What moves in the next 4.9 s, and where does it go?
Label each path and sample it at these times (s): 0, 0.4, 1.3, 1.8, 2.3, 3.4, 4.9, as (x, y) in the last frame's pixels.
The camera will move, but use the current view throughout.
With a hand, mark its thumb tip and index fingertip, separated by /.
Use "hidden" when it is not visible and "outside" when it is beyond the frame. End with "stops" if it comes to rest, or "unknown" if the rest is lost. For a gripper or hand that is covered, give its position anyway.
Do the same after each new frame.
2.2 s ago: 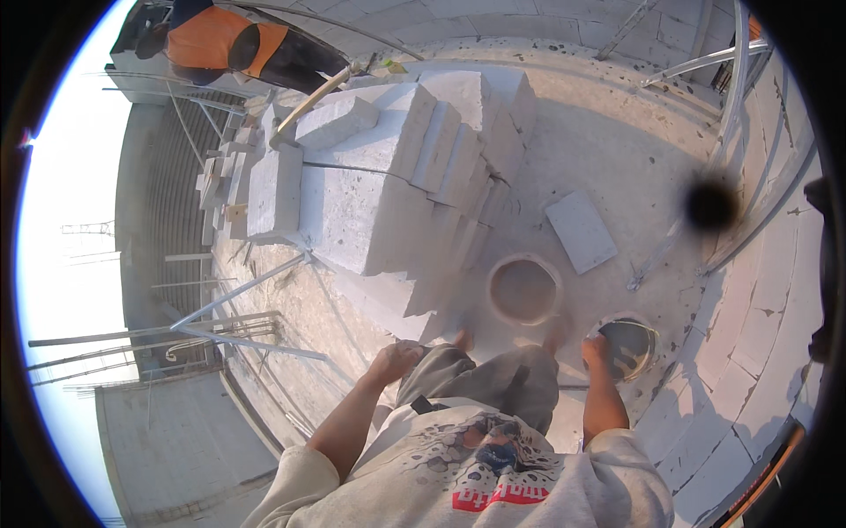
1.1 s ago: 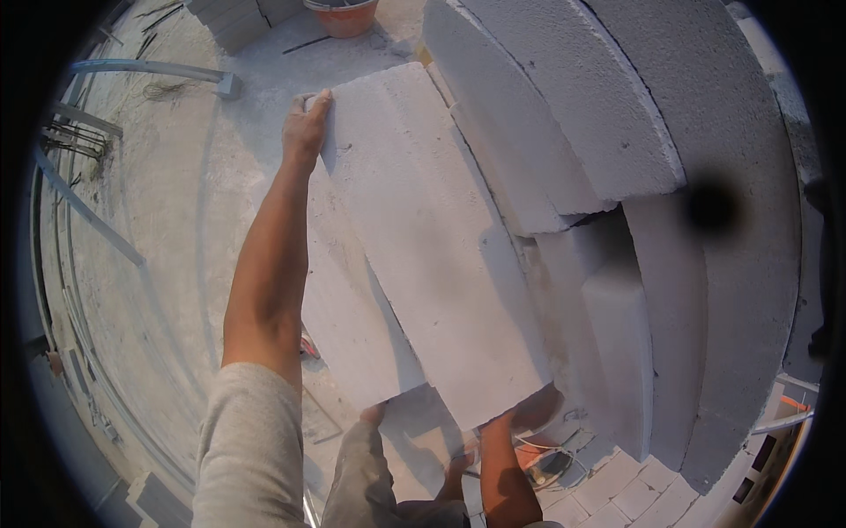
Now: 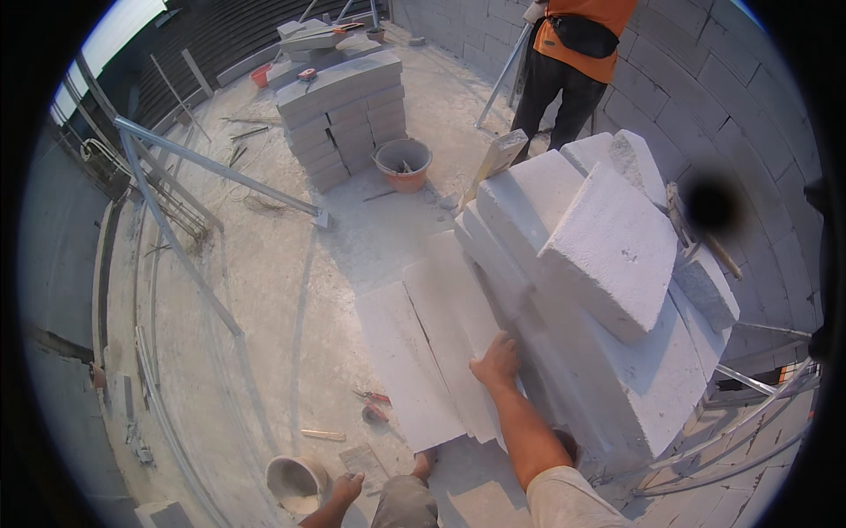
large white aerated concrete block: (469, 330) (509, 500) hidden hidden hidden hidden hidden
left hand: (362, 474)/(356, 475) (423, 448)/(413, 452) unknown
right hand: (476, 362)/(508, 333) (498, 527)/(532, 507) unknown

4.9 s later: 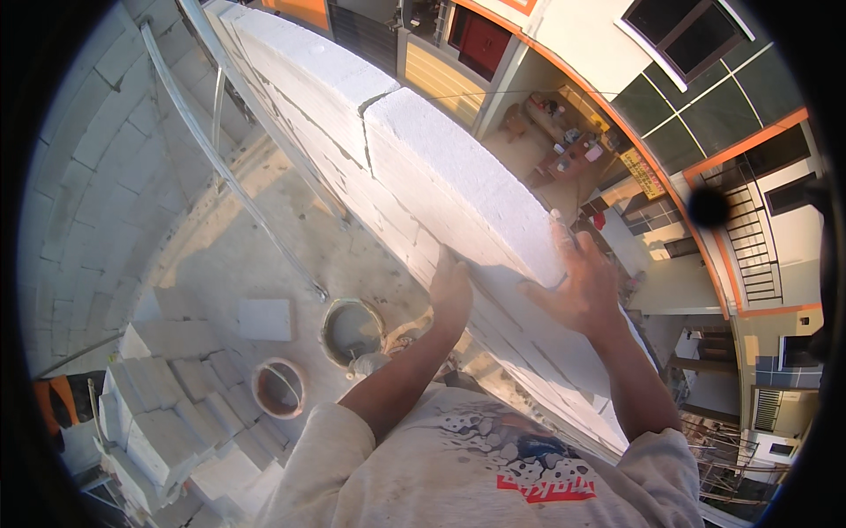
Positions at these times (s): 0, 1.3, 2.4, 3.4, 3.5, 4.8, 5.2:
large white aerated concrete block: (482, 227) (526, 269) (515, 264) (513, 267) (513, 267) hidden (524, 243)
claw hammer with dark handle: hidden hidden hidden hidden hidden (405, 370) (430, 388)
left hand: (458, 264)/(444, 246) (350, 81)/(343, 92) (345, 70)/(330, 84) (336, 73)/(323, 84) (336, 73)/(323, 85) (313, 492)/(310, 495) (303, 405)/(301, 403)
right hand: (530, 290)/(560, 216) (579, 400)/(609, 396) (556, 384)/(587, 360) (555, 375)/(581, 356) (555, 375)/(580, 356) (399, 367)/(410, 370) (423, 399)/(437, 397)

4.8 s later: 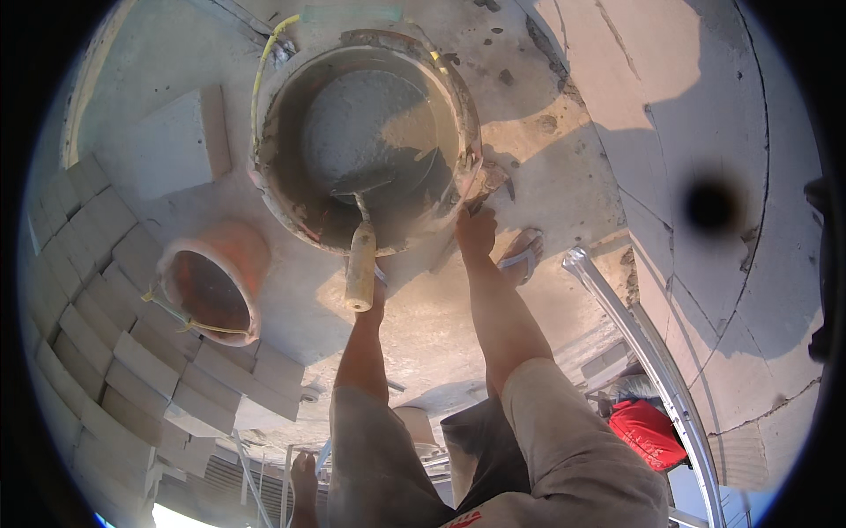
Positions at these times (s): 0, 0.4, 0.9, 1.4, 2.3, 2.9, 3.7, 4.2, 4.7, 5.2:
claw hammer with dark handle: (469, 218) (532, 284) (697, 494) (750, 457) hidden hidden (727, 466) (522, 437) (515, 341) (451, 315)
left hand: (309, 457)/(306, 453) (251, 353)/(249, 337) unknown
right hand: (459, 211)/(479, 217) (540, 343)/(563, 331) outside unknown

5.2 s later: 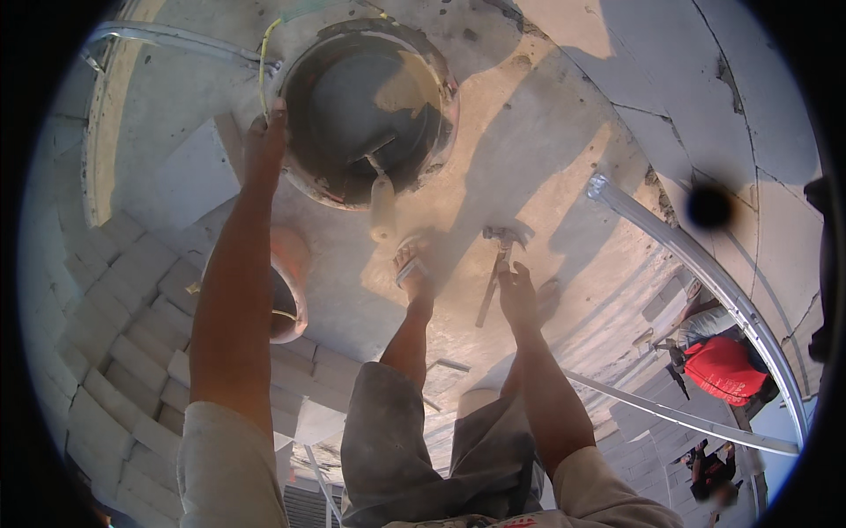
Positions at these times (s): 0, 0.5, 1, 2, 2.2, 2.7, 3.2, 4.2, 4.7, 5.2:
trowel with wooden handle: (378, 172) (453, 183) (486, 156) (418, 181) (402, 161) (388, 168) (391, 174) hidden hidden hidden
orange bucket of grey mortar: (365, 114) (393, 135) (427, 138) (349, 140) (354, 140) (354, 140) (354, 140) (354, 140) (354, 140) hidden
left hand: (280, 105)/(276, 121) (361, 175)/(341, 198) (415, 168)/(385, 162) (295, 189)/(282, 195) (268, 250)/(265, 243) (301, 324)/(302, 308) (297, 350)/(298, 332) (620, 408)/(599, 377) (528, 194)/(466, 161) (717, 102)/(654, 68)
right hand: (498, 263)/(511, 261) (482, 220)/(485, 193) (532, 187)/(541, 162) (496, 216)/(494, 195) (479, 200)/(479, 186) (471, 204)/(471, 184) (498, 249)/(497, 224) unknown

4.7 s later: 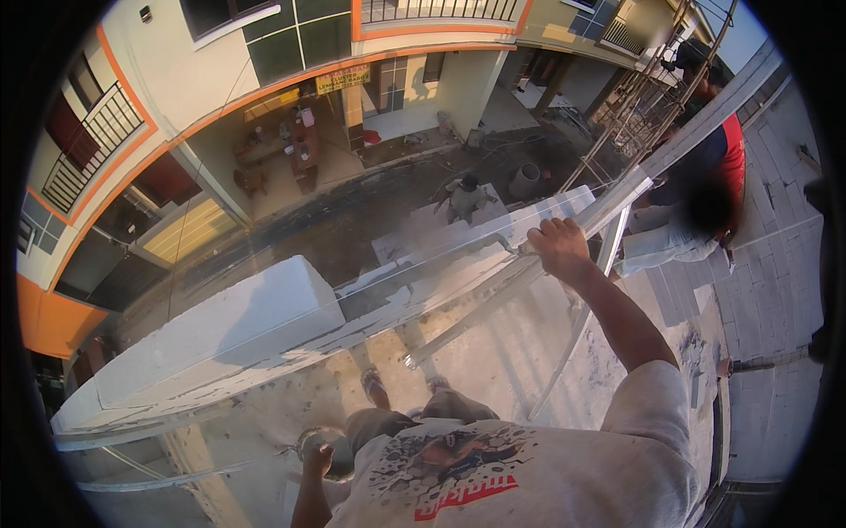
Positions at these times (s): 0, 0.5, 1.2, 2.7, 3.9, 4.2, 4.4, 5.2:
trowel with wooden handle: (500, 248) (556, 228) (512, 248) (475, 302) (466, 286) (537, 229) (534, 226) (506, 287)
left hand: (329, 447)/(325, 449) (313, 418)/(312, 416) (300, 400)/(300, 400) (279, 394)/(277, 398) (310, 392)/(313, 393) (303, 388)/(304, 390) (300, 393)/(301, 396) (297, 393)/(297, 395)
right hand: (544, 244)/(536, 237) (589, 249)/(585, 231) (510, 255)/(506, 257) (457, 346)/(469, 337) (479, 336)/(495, 320) (533, 262)/(543, 261) (516, 263)/(520, 263) (495, 316)/(490, 315)

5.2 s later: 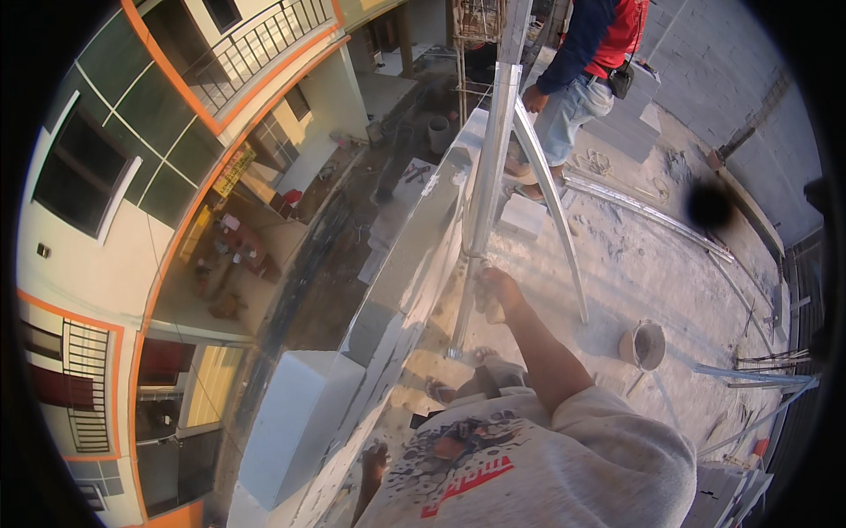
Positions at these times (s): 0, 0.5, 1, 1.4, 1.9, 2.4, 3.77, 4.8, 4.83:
trowel with wooden handle: (469, 244) (460, 234) (421, 263) (468, 150) (466, 162) (458, 166) (463, 465) (458, 477) (452, 483)
left hand: (383, 446)/(385, 447) (365, 434)/(369, 434) (370, 440)/(372, 439) (377, 449)/(374, 446) (374, 451)/(374, 450) (410, 446)/(411, 446) (563, 516)/(564, 513) (575, 488)/(574, 486) (578, 484)/(576, 483)
right hand: (478, 274)/(475, 275) (440, 279)/(453, 277) (424, 311)/(433, 297) (437, 209)/(461, 188) (452, 203)/(466, 186) (473, 228)/(475, 204) (485, 458)/(480, 450) (492, 468)/(484, 467) (493, 470)/(485, 470)

